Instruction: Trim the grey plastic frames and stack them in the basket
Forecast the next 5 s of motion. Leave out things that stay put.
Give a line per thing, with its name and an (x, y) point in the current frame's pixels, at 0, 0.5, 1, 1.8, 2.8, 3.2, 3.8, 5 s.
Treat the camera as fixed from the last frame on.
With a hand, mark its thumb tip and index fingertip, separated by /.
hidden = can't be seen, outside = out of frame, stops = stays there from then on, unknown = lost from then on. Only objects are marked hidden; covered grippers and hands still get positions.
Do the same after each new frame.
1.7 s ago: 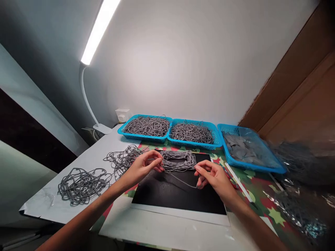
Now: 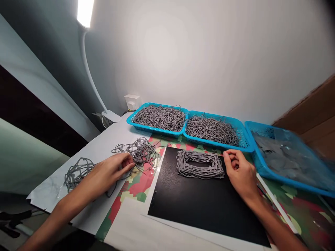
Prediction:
grey plastic frame: hidden (133, 142) (135, 124) (212, 174) (212, 239) (209, 226) (206, 214) (206, 200)
grey plastic frame: hidden hidden hidden hidden (181, 180) (157, 161) hidden hidden
left hand: (136, 163)/(130, 168) (143, 127)/(138, 130) (131, 92)/(121, 95) (212, 162)/(210, 169) (168, 174)/(165, 178) (149, 140)/(145, 142) (204, 210)/(196, 197) (190, 187)/(182, 189)
right hand: (225, 153)/(225, 156) (225, 153)/(225, 156) (223, 154)/(223, 156) (207, 197)/(200, 167) (239, 234)/(238, 230) (228, 208)/(227, 216) (226, 194)/(221, 192) (222, 190)/(224, 199)

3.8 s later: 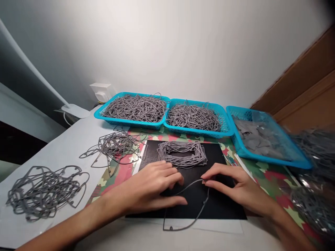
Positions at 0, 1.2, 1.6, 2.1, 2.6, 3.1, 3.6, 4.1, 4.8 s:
grey plastic frame: (186, 205) (188, 193) (188, 190) (187, 193) (185, 194) (185, 194) (185, 193) (181, 191) (181, 189)
left hand: (184, 201)/(177, 189) (169, 180)/(161, 183) (167, 189)/(158, 192) (165, 209)/(158, 213) (167, 190)/(157, 188) (169, 188)/(163, 185) (168, 184)/(160, 188) (166, 186)/(164, 193) (170, 179)/(161, 185)
right hand: (205, 181)/(201, 180) (203, 177)/(205, 184) (205, 174)/(207, 181) (208, 169)/(209, 175) (211, 169)/(211, 173) (206, 172)/(209, 178) (202, 180)/(205, 178) (207, 173)/(209, 176) (201, 176)/(196, 173)

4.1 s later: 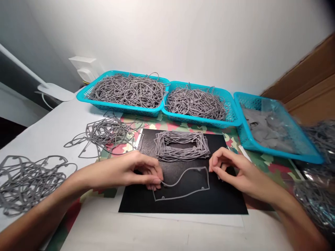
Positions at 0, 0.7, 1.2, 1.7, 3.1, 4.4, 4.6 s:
grey plastic frame: (181, 184) (181, 182) (190, 180) (183, 202) (186, 183) (181, 147) hidden
left hand: (165, 181)/(162, 187) (170, 174)/(159, 179) (156, 191)/(154, 191) (161, 192)/(150, 190) (165, 181)/(155, 180) (142, 127)/(140, 128) (116, 136)/(109, 133)
right hand: (211, 166)/(212, 170) (203, 168)/(197, 165) (218, 180)/(220, 183) (204, 184)/(209, 182) (205, 178)/(210, 179) (207, 136)/(204, 135) (210, 144)/(206, 143)

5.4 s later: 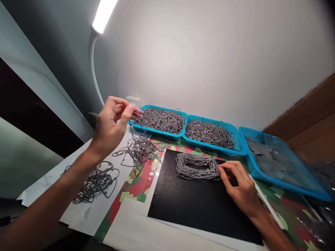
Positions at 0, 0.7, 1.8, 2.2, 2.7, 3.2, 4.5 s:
grey plastic frame: (133, 138) (156, 148) (212, 179) (202, 189) (196, 195) (194, 203) (199, 205)
grey plastic frame: hidden (175, 178) (213, 197) (245, 199) hidden hidden (254, 205)
left hand: (136, 106)/(130, 109) (164, 104)/(155, 111) (194, 142)/(177, 150) (214, 177)/(204, 185) (190, 180)/(187, 188) (176, 197)/(172, 194) (184, 210)/(179, 224)
right hand: (221, 169)/(219, 168) (218, 178)/(215, 177) (223, 209)/(238, 230) (251, 188)/(247, 184) (212, 199)/(218, 210) (215, 197)/(218, 206) (270, 204)/(269, 205)

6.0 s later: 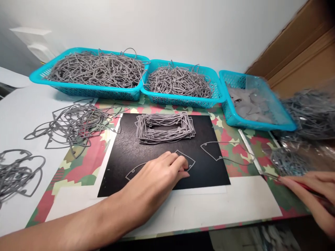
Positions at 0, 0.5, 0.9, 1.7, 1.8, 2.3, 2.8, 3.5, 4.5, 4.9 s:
red-handled thread snips: (234, 157) (217, 167) (203, 175) (191, 177) (191, 177) (194, 178) (195, 177) (197, 177) (204, 180) (202, 171)
left hand: (184, 170)/(183, 174) (169, 173)/(177, 178) (176, 168)/(174, 175) (176, 168)/(176, 174) (177, 168)/(176, 174) (176, 169)/(176, 175) (176, 169)/(176, 175) (179, 169)/(179, 175) (180, 171)/(179, 177) (179, 174)/(179, 180)

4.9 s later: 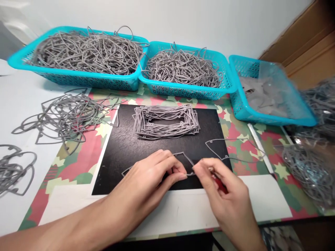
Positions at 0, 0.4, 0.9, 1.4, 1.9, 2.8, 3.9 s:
grey plastic frame: (161, 166) (163, 167) (160, 174) (160, 176) (166, 171) (169, 172) (166, 163)
red-handled thread snips: (216, 181) (283, 173) (196, 202) (191, 202) (230, 189) (219, 188) (219, 188)
slim white hand tool: (261, 149) (261, 149) (261, 149) (261, 149) (261, 149) (286, 138) (190, 196)
left hand: (182, 173)/(182, 179) (183, 177)/(186, 181) (137, 197)/(136, 197) (137, 203)/(139, 206) (141, 183)/(147, 184) (156, 170)/(171, 170) (160, 166)/(165, 172)
right hand: (200, 168)/(197, 172) (261, 163)/(259, 175) (196, 190)/(192, 170) (197, 185)/(195, 171) (220, 173)/(219, 160) (278, 134)/(280, 139) (182, 188)/(171, 179)

